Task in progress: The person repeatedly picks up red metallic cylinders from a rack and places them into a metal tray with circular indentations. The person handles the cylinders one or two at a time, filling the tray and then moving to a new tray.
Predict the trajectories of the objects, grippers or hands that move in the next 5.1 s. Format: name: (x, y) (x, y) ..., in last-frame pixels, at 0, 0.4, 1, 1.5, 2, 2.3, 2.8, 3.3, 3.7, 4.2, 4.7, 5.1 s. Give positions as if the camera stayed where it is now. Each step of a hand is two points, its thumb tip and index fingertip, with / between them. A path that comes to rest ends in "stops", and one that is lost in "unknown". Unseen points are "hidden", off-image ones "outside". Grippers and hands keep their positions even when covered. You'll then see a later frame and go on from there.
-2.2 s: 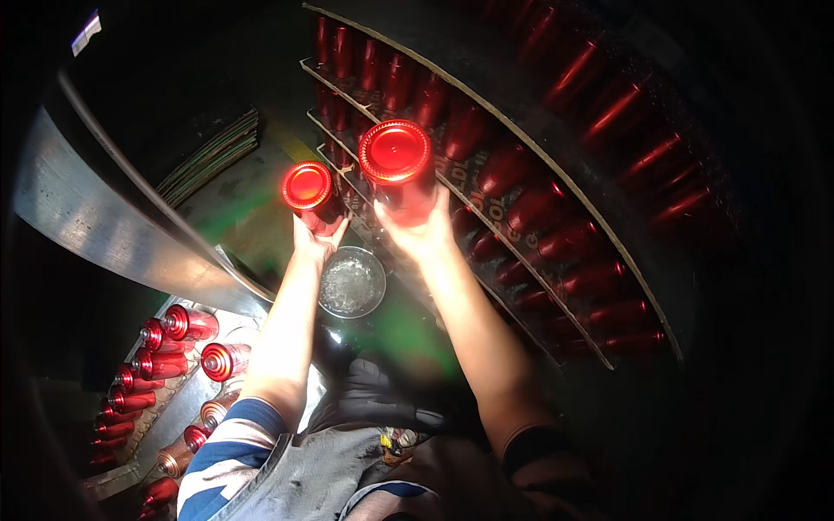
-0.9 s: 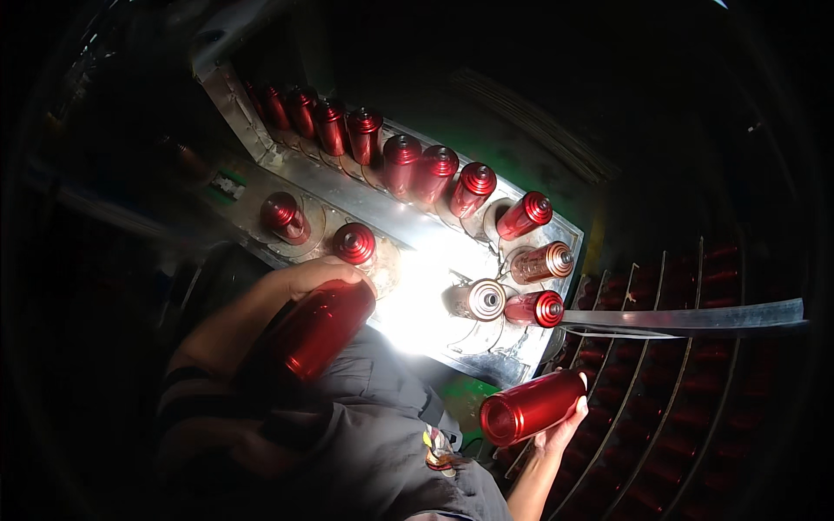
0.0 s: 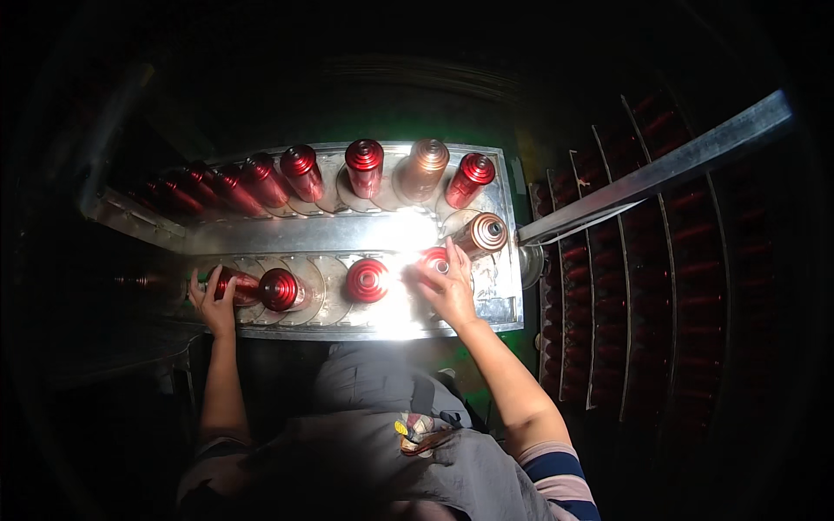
red metallic bottle: (435, 267) (462, 291) hidden hidden hidden hidden hidden hidden hidden hidden hidden hidden
red metallic bottle: hidden hidden (758, 313) (748, 303) (740, 287) (662, 238) (592, 196) (582, 187) (586, 189) (572, 315) (319, 394) (149, 355)
red metallic bottle: hidden hidden (756, 340) (748, 334) (748, 348) (699, 304) (657, 241) (649, 224) (648, 241) (637, 335) (574, 310) (340, 189)
left hand: (231, 280)/(218, 266) (481, 271)/(487, 267) (745, 312)/(755, 305) (749, 316)/(758, 308) (746, 266)/(749, 247) (658, 199)/(655, 203) (581, 190)/(589, 207) (571, 182)/(582, 199) (575, 181)/(582, 195) (572, 268)/(568, 270) (260, 351)/(282, 331) (101, 343)/(105, 322)
right hand: (423, 286)/(417, 265) (544, 354)/(549, 339) (717, 385)/(732, 377) (749, 329)/(758, 324) (757, 364)/(763, 358) (724, 311)/(716, 293) (649, 241)/(647, 230) (646, 227)/(643, 215) (646, 235)/(641, 223) (643, 316)/(627, 307) (607, 266)/(577, 259) (354, 182)/(349, 151)

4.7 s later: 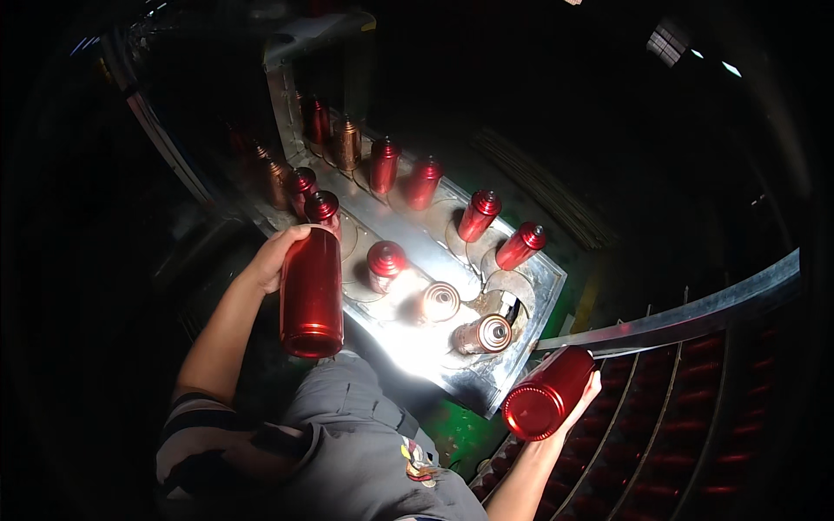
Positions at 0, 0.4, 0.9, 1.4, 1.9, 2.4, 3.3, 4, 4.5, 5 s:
red metallic bottle: (311, 293) (225, 164) (265, 155) (280, 172) (277, 175) hidden hidden hidden hidden hidden
red metallic bottle: (549, 393) (443, 185) (465, 199) (470, 203) (456, 184) (417, 165) hidden hidden hidden hidden
left hand: (305, 228)/(329, 234) (203, 123)/(214, 121) (269, 152)/(265, 138) (278, 173)/(279, 163) (430, 174)/(431, 158) (405, 152)/(399, 140) (535, 287)/(548, 281) outside unknown
right hand: (596, 370)/(574, 353) (454, 188)/(465, 166) (481, 214)/(493, 189) (473, 215)/(485, 197) (451, 191)/(460, 177) (408, 179)/(412, 160) (367, 503)/(367, 492) outside unknown

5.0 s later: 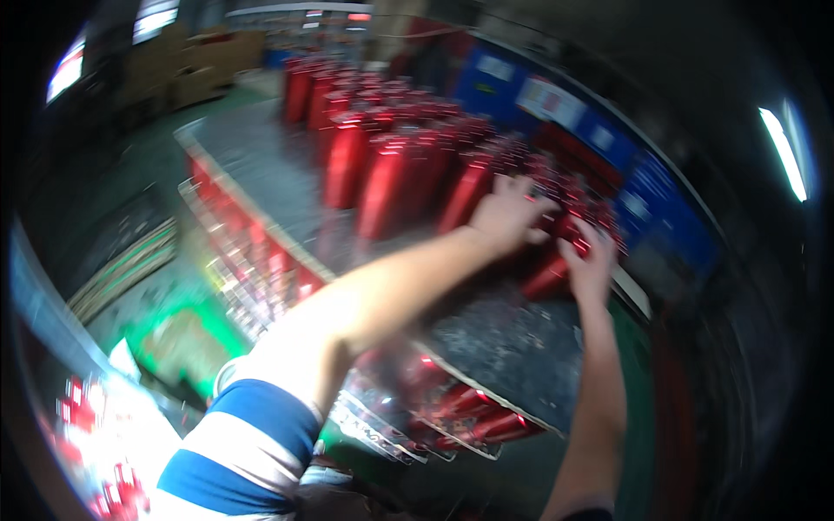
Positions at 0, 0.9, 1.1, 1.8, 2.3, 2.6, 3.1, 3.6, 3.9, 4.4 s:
red metallic bottle: (512, 221) (216, 333) (189, 327) (194, 322) (203, 430) (199, 519) hidden hidden (124, 507) (118, 494)
red metallic bottle: (558, 263) (259, 309) (238, 296) (234, 300) (250, 387) (239, 466) outside (104, 495) (132, 466) (139, 479)
left hand: (539, 238)/(553, 206) (183, 324)/(205, 327) (176, 327)/(197, 327) (175, 315)/(199, 317) (177, 393)/(197, 394) (162, 493)/(177, 489) unknown
right hand: (562, 243)/(575, 218) (283, 298)/(254, 297) (259, 296)/(229, 297) (264, 299)/(230, 301) (274, 347)/(245, 355) (243, 418)/(224, 431) (143, 516)/outside (119, 472)/(102, 457) (149, 445)/(134, 431) (163, 478)/(147, 464)

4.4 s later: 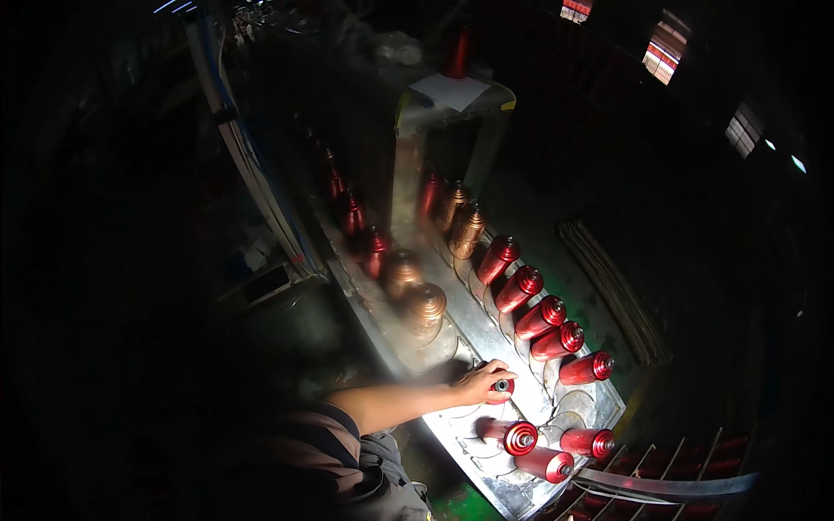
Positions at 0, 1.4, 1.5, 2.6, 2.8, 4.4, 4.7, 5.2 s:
red metallic bottle: hidden hidden hidden (627, 475) (619, 456) (410, 449) (318, 311) (332, 257)
red metallic bottle: hidden hidden hidden outside (645, 516) outside (582, 409) (545, 322)

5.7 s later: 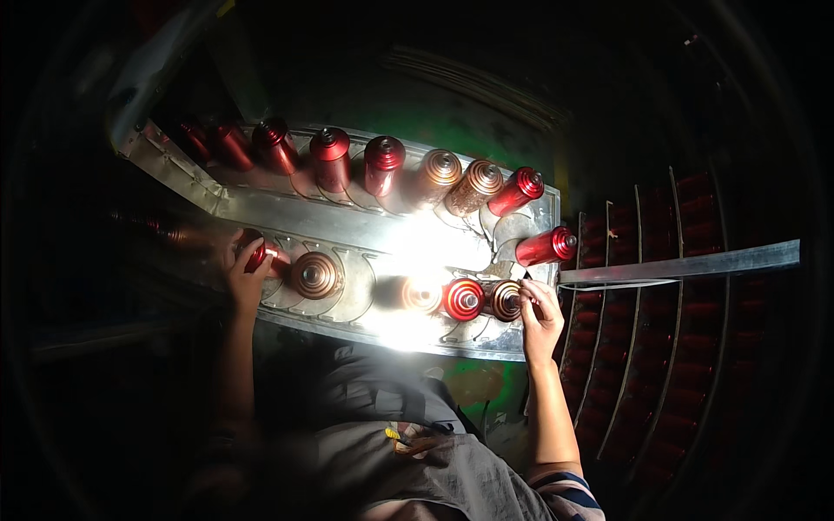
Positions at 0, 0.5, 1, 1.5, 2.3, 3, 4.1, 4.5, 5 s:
red metallic bottle: (263, 257) (375, 326) hidden hidden hidden hidden hidden hidden hidden
red metallic bottle: hidden hidden hidden (734, 339) (718, 323) (603, 232) (627, 264) (548, 349) (306, 318)
red metallic bottle: hidden hidden hidden (722, 391) (727, 378) (665, 287) (673, 329) (632, 382) (575, 358)
left hand: (266, 260)/(259, 241) (483, 343)/(491, 334) (725, 369)/(734, 361) (735, 354)/(743, 346) (738, 313)/(740, 296) (602, 228)/(606, 241) (617, 250)/(618, 261) (533, 325)/(538, 328) (304, 307)/(289, 286)
right hand: (521, 297)/(522, 283) (597, 413)/(602, 405) (697, 447)/(710, 442) (731, 385)/(740, 385) (740, 394)/(743, 389) (658, 287)/(654, 276) (658, 319)/(654, 304) (627, 351)/(614, 344) (611, 304)/(584, 292)

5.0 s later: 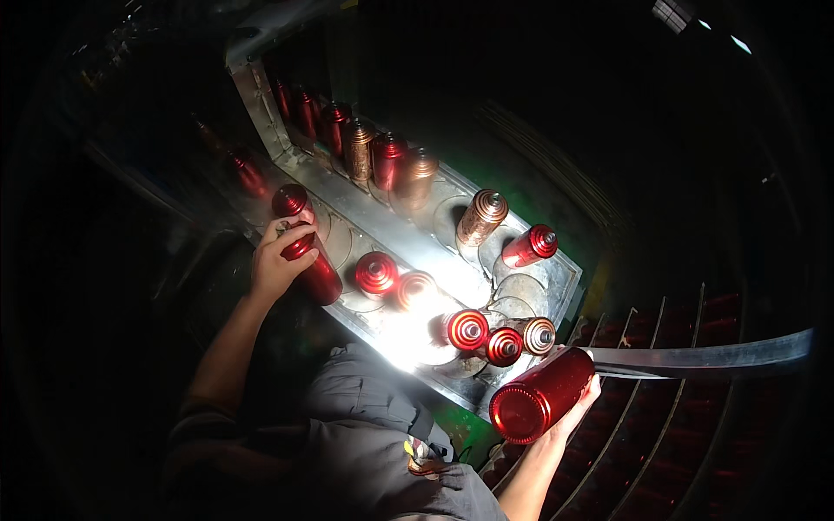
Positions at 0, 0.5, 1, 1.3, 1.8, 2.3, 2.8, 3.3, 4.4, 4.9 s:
red metallic bottle: (310, 263) (342, 249) (319, 195) (319, 195) hidden hidden hidden hidden hidden hidden
red metallic bottle: (543, 395) (539, 186) (512, 177) (487, 148) (487, 148) (487, 148) hidden hidden hidden hidden
red metallic bottle: hidden hidden hidden hidden hidden hidden hidden (731, 465) (706, 489) (636, 367)
left hand: (314, 253)/(312, 228) (349, 258)/(357, 244) (364, 133)/(363, 119) (351, 127)/(352, 117) (496, 209)/(501, 188) (473, 191)/(474, 176) (626, 368)/(638, 364) unknown
right hand: (601, 373)/(578, 355) (553, 232)/(571, 216) (497, 223)/(506, 208) (485, 223)/(493, 198) (554, 382)/(566, 368) (535, 475)/(548, 466) outside unknown

